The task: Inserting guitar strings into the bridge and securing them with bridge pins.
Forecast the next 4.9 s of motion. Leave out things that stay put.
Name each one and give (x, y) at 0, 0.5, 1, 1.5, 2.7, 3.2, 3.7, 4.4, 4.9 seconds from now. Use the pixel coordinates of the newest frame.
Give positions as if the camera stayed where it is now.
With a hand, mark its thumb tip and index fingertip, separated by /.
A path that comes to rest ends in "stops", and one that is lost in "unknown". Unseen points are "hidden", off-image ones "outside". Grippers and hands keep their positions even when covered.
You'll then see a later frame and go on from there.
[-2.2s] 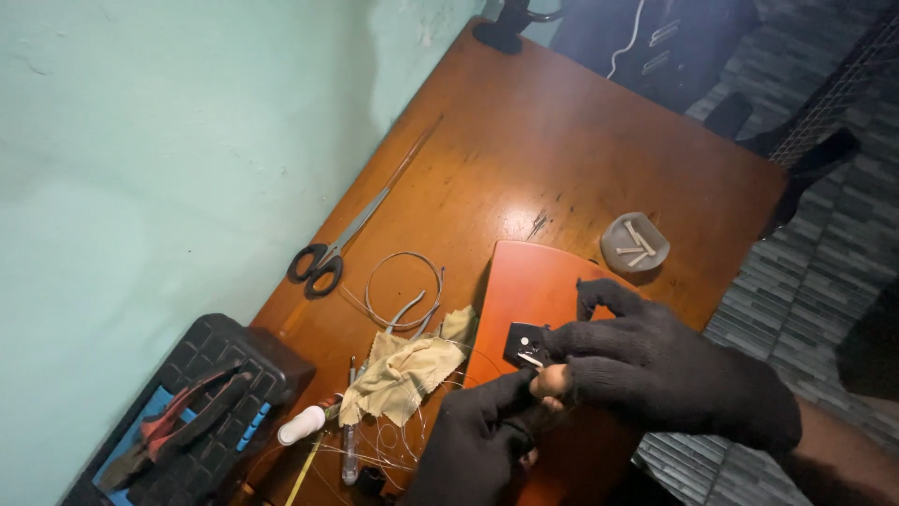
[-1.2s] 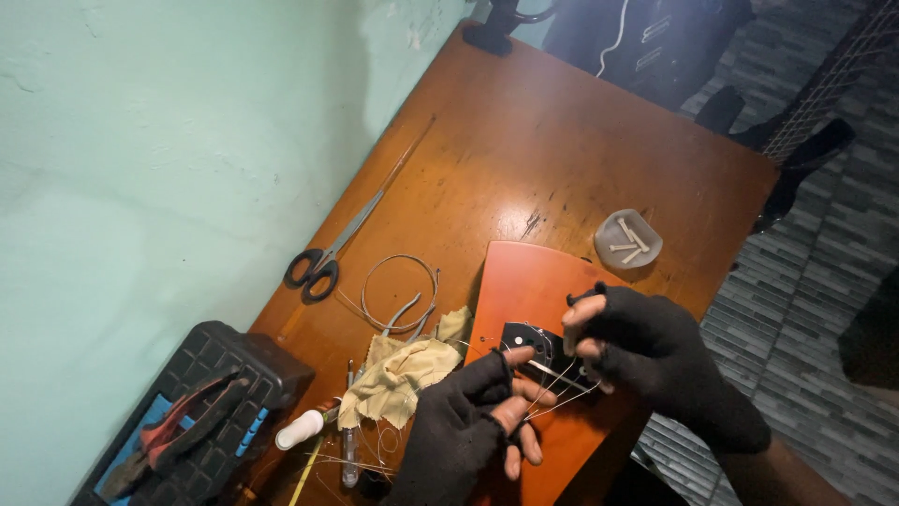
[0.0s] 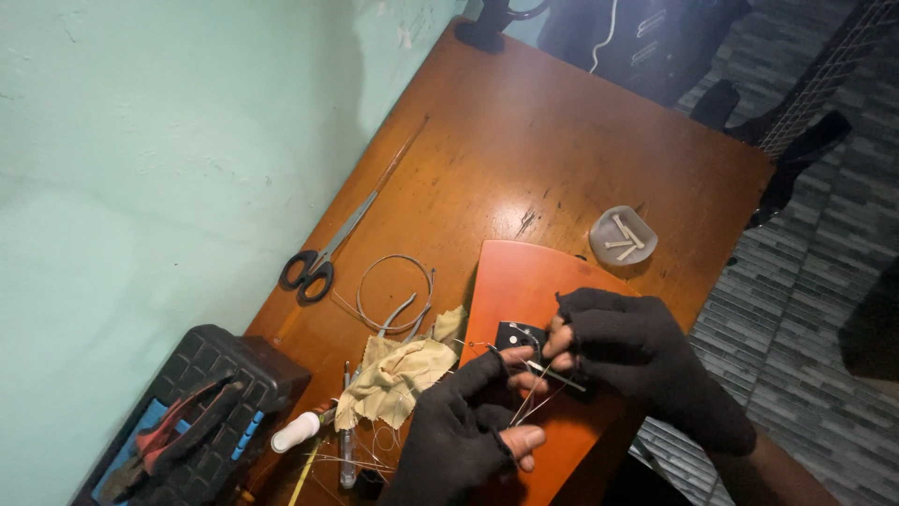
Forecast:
bunch of metal guitar strings: (532, 391) (535, 375) (538, 384) (538, 394) (529, 414) (529, 410) (533, 407) stops
small translucent plastic cup: (622, 236) (622, 236) (622, 236) (622, 236) (622, 236) (622, 236) (610, 237) (599, 234) (595, 236)
left hand: (540, 432)/(535, 357) (528, 405)/(537, 372) (533, 390)/(524, 420) (528, 409)/(529, 426) (532, 425)/(501, 457) (532, 424)/(503, 458) (536, 418)/(502, 448) (536, 422)/(511, 448) (541, 420)/(515, 446)
right hand: (550, 363)/(548, 358) (565, 335)/(568, 323) (572, 365)/(563, 356) (586, 354)/(575, 352) (586, 391)/(567, 382) (561, 392)/(559, 374) (644, 245)/(639, 257) (623, 249)/(604, 223) (573, 367)/(562, 357)

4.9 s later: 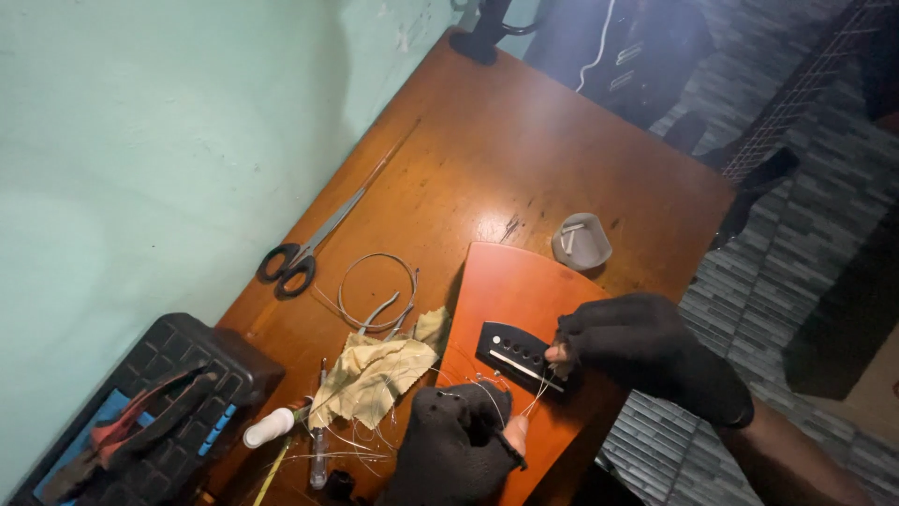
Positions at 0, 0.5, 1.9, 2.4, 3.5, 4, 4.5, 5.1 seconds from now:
bunch of metal guitar strings: (520, 403) (521, 404) (523, 407) (524, 409) (513, 407) (503, 398) (503, 386) (524, 390)
left hand: (524, 418)/(498, 443) (528, 417)/(500, 440) (529, 424)/(493, 450) (529, 419)/(497, 449) (531, 425)/(489, 459) (522, 419)/(486, 452) (503, 399)/(500, 436) (512, 394)/(511, 411)
right hand: (561, 363)/(551, 354) (562, 373)/(553, 372) (613, 245)/(596, 241) (577, 258)/(597, 264) (610, 310)/(596, 292) (499, 375)/(511, 369) (518, 374)/(518, 374) (591, 319)/(569, 306)

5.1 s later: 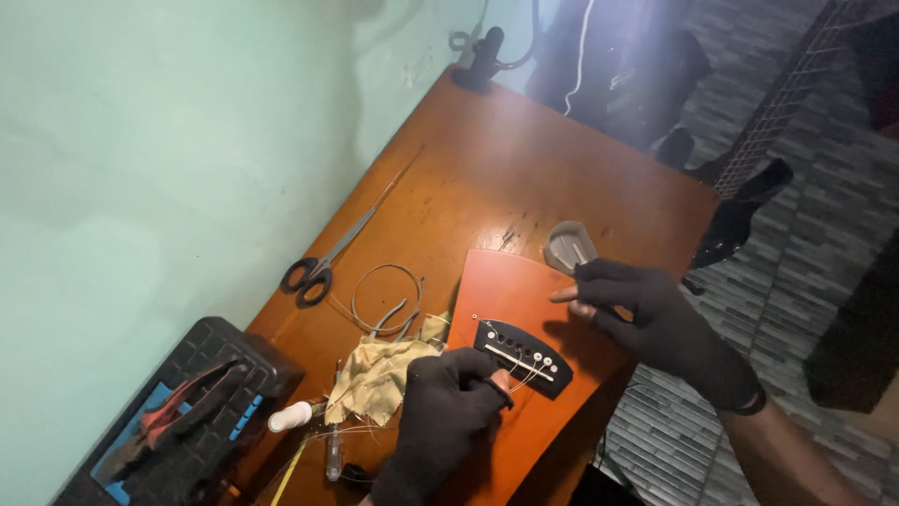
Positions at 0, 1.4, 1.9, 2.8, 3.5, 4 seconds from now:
white bridge pin: hidden (546, 344) (533, 348) hidden (527, 354) (527, 354)
left hand: (505, 379)/(504, 394) (534, 367)/(520, 399) (530, 360)/(523, 395) (521, 368)/(526, 400) (515, 385)/(486, 413) (507, 382)/(504, 416)
right hand: (574, 310)/(554, 299) (546, 338)/(555, 339) (542, 355)/(557, 362) (536, 361)/(539, 360) (530, 366)/(489, 320) (496, 321)/(493, 314)

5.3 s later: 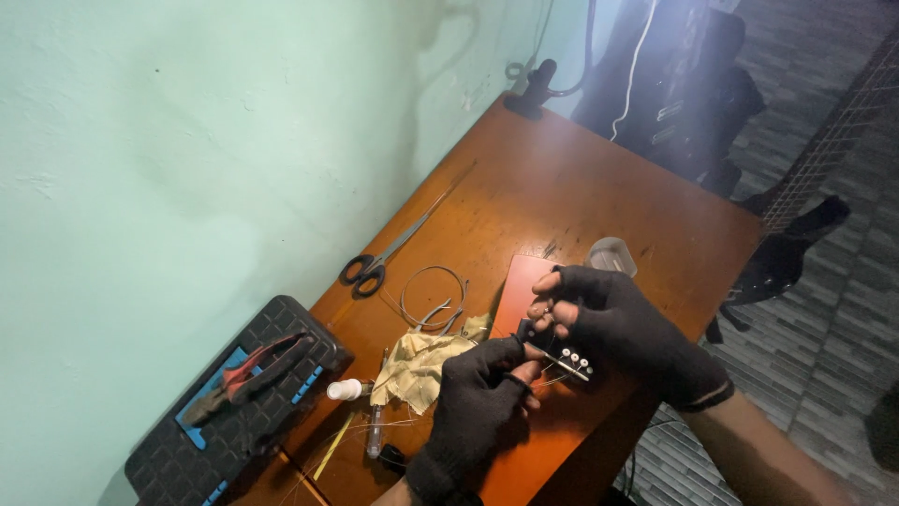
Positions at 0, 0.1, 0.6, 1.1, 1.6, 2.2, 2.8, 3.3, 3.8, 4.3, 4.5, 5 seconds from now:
left hand: (536, 362)/(545, 354) (537, 361)/(547, 353) (541, 368)/(548, 350) (523, 348)/(536, 333) (539, 364)/(552, 369) (522, 369)/(525, 322) (532, 378)/(520, 321) (535, 386)/(521, 324) (537, 385)/(520, 324) (529, 372)/(527, 320) (525, 346)/(545, 324) (544, 354)/(557, 356)
right hand: (551, 305)/(537, 295) (545, 321)/(533, 295) (521, 312)/(534, 325) (600, 336)/(566, 273) (572, 337)/(500, 314) (587, 343)/(523, 290) (572, 353)/(522, 296) (577, 344)/(515, 298) (583, 348)/(521, 299) (584, 348)/(522, 298) (584, 354)/(519, 296) (584, 361)/(524, 296)

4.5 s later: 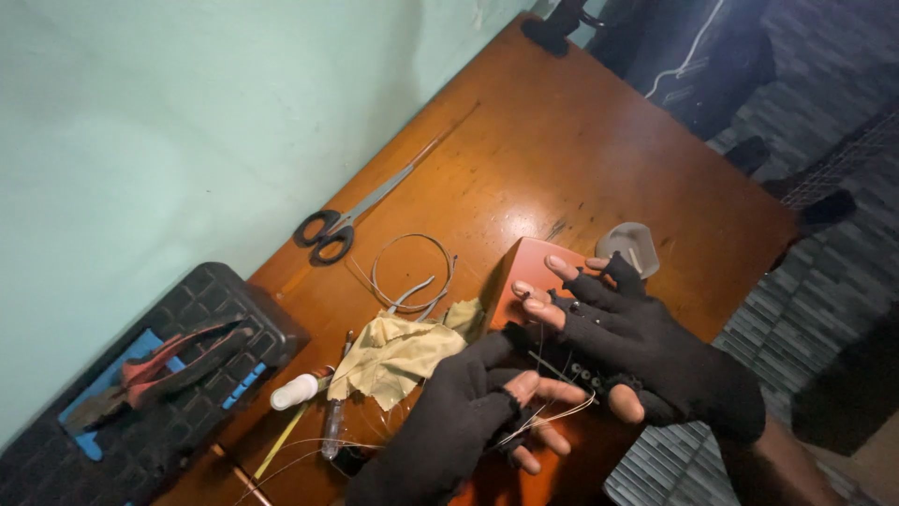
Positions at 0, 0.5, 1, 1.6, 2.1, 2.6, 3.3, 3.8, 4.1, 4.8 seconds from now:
left hand: (535, 374)/(556, 337) (555, 383)/(568, 381) (549, 374)/(575, 372) (576, 396)/(558, 395) (550, 416)/(556, 421) (552, 372)/(565, 380) (542, 402)/(568, 391) (542, 401)/(539, 417) (546, 400)/(536, 417) (549, 401)/(534, 425)
right hand: (626, 411)/(533, 306) (625, 423)/(544, 313) (621, 435)/(542, 321) (625, 437)/(535, 311) (657, 391)/(577, 338) (633, 419)/(605, 386) (586, 369)/(559, 351) (578, 365)/(581, 385) (581, 368)/(574, 383) (573, 372)/(582, 387)

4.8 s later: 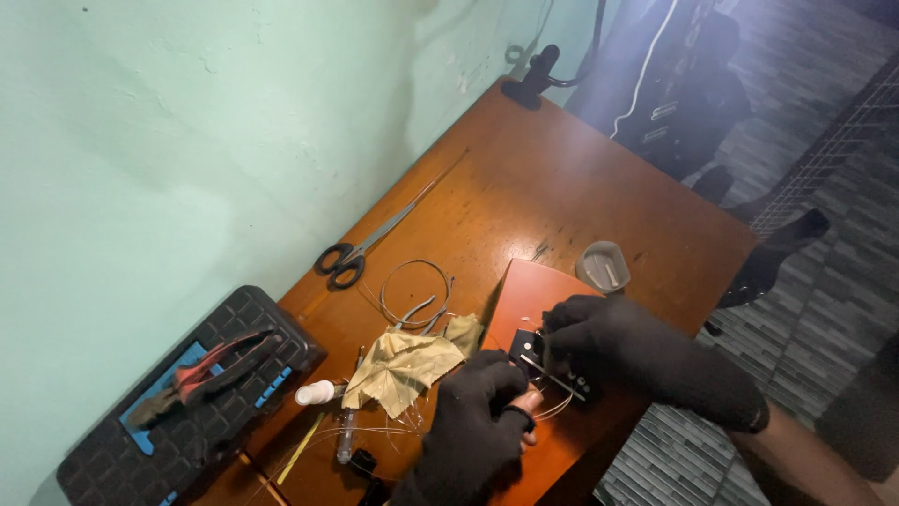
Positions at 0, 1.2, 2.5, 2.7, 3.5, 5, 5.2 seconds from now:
small translucent plastic cup: (603, 267) (580, 261) stops
left hand: (535, 387)/(522, 409) (536, 386)/(529, 407) (530, 401)/(523, 413) (531, 405)/(521, 416) (533, 402)/(522, 416) stops
right hand: (553, 361)/(561, 374) (583, 286)/(588, 278) (558, 374)/(554, 361) (570, 368)/(563, 352) (553, 342)/(557, 338) (570, 349)/(539, 330) (568, 355)/(554, 302)

